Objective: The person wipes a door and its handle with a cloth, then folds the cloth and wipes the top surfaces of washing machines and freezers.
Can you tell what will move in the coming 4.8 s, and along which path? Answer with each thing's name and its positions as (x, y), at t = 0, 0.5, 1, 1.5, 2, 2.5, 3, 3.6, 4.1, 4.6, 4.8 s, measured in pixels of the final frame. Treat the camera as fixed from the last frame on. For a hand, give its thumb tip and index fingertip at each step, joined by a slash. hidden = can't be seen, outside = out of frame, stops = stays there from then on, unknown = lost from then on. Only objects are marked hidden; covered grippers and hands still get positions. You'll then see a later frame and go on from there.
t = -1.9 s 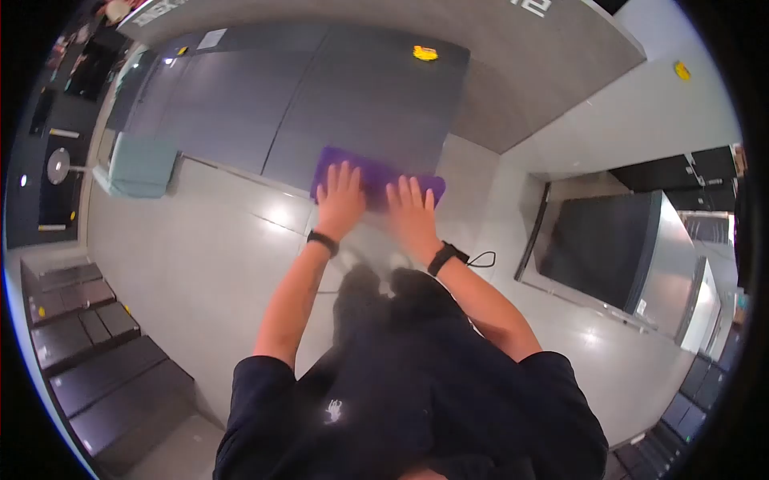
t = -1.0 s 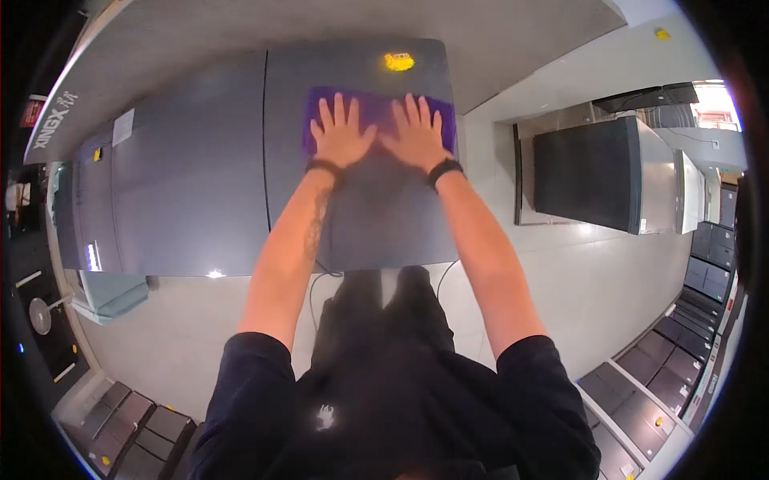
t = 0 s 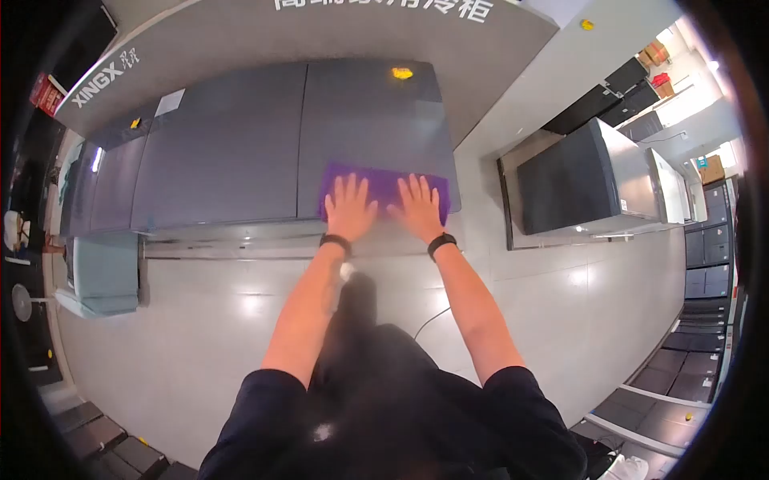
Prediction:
purple cleaning cloth: (383, 196) (360, 175) (345, 99) (342, 75) (336, 100) (314, 171) (400, 192) (548, 262) (622, 205) (621, 189) (622, 192)
left hand: (374, 204)/(362, 179) (347, 181)/(336, 159) (334, 108)/(324, 92) unknown
right hand: (390, 208)/(402, 179) (366, 181)/(376, 151) (349, 108)/(359, 85) (344, 80)/(354, 62) (334, 110)/(345, 91) (320, 182)/(326, 158) (424, 222)/(423, 204) (562, 269)/(563, 258) (622, 220)/(623, 212) (621, 203)/(623, 193) (624, 209)/(625, 197)

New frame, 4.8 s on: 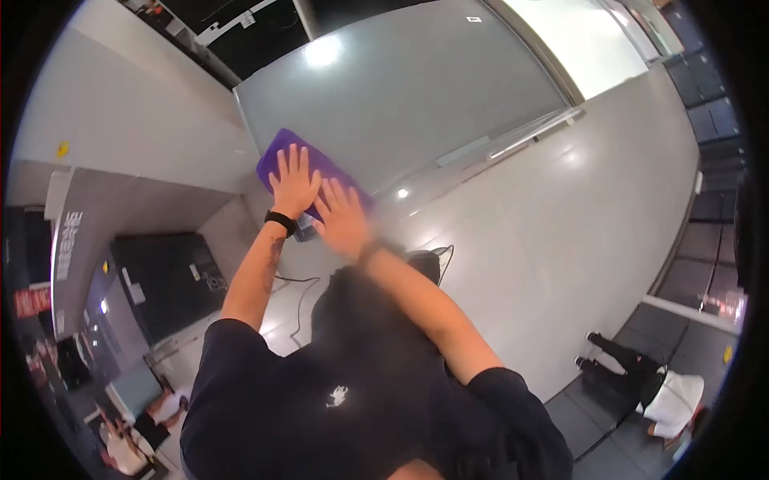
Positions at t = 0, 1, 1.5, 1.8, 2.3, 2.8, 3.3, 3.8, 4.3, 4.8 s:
purple cleaning cloth: (315, 180) (486, 85) (526, 67) (528, 69) (510, 64) (399, 98) (289, 135) (276, 118) (388, 49) (473, 27)
left hand: (319, 176)/(301, 151) (495, 86)/(472, 66) (534, 71)/(517, 52) (533, 69)/(516, 53) (513, 62)/(502, 45) (394, 82)/(383, 71) (275, 127)/(258, 126) (264, 105)/(251, 100) (380, 38)/(372, 29) (470, 22)/(463, 12)
right hand: (316, 222)/(316, 193) (508, 115)/(503, 95) (540, 98)/(538, 80) (540, 96)/(537, 78) (507, 94)/(509, 72) (413, 149)/(402, 120) (324, 168)/(300, 151) (297, 149)/(281, 131) (403, 79)/(395, 62) (488, 55)/(483, 41)

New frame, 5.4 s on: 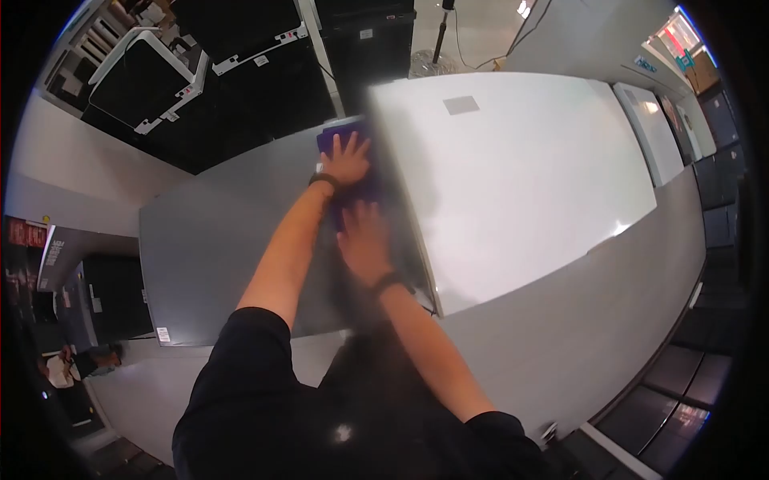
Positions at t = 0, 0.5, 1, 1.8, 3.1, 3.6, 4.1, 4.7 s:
purple cleaning cloth: (353, 184) (367, 268) (307, 306) (293, 311) (501, 277) (488, 277) (484, 257) (470, 191)
left hand: (365, 163)/(367, 141) (378, 250)/(379, 221) (320, 306)/(315, 283) (298, 308)/(287, 298) (482, 303)/(484, 279) (473, 313)/(471, 282) (472, 285)/(465, 254) (458, 215)/(445, 184)
right hand: (342, 234)/(348, 208) (355, 309)/(360, 289) (314, 348)/(304, 333) (327, 337)/(323, 333) (513, 281)/(515, 263) (510, 277)/(521, 252) (503, 254)/(512, 223) (484, 183)/(488, 157)

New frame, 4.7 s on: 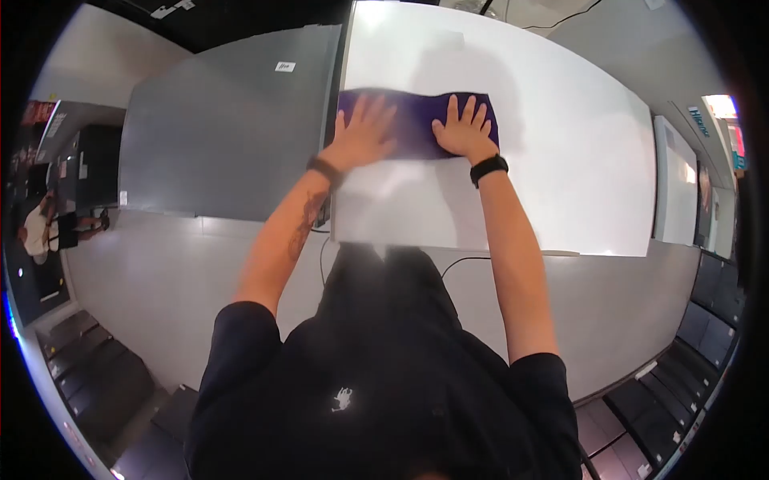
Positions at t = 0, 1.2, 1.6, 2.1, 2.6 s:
purple cleaning cloth: (417, 125) (413, 111) (413, 40) (411, 37) (423, 161)
left hand: (392, 145)/(391, 110) (396, 129)/(384, 92) (401, 52)/(390, 25) (399, 46)/(389, 21) (414, 176)/(394, 138)
right hand: (436, 123)/(456, 99) (427, 118)/(452, 93) (424, 40)/(450, 30) (423, 42)/(443, 27) (433, 178)/(449, 149)

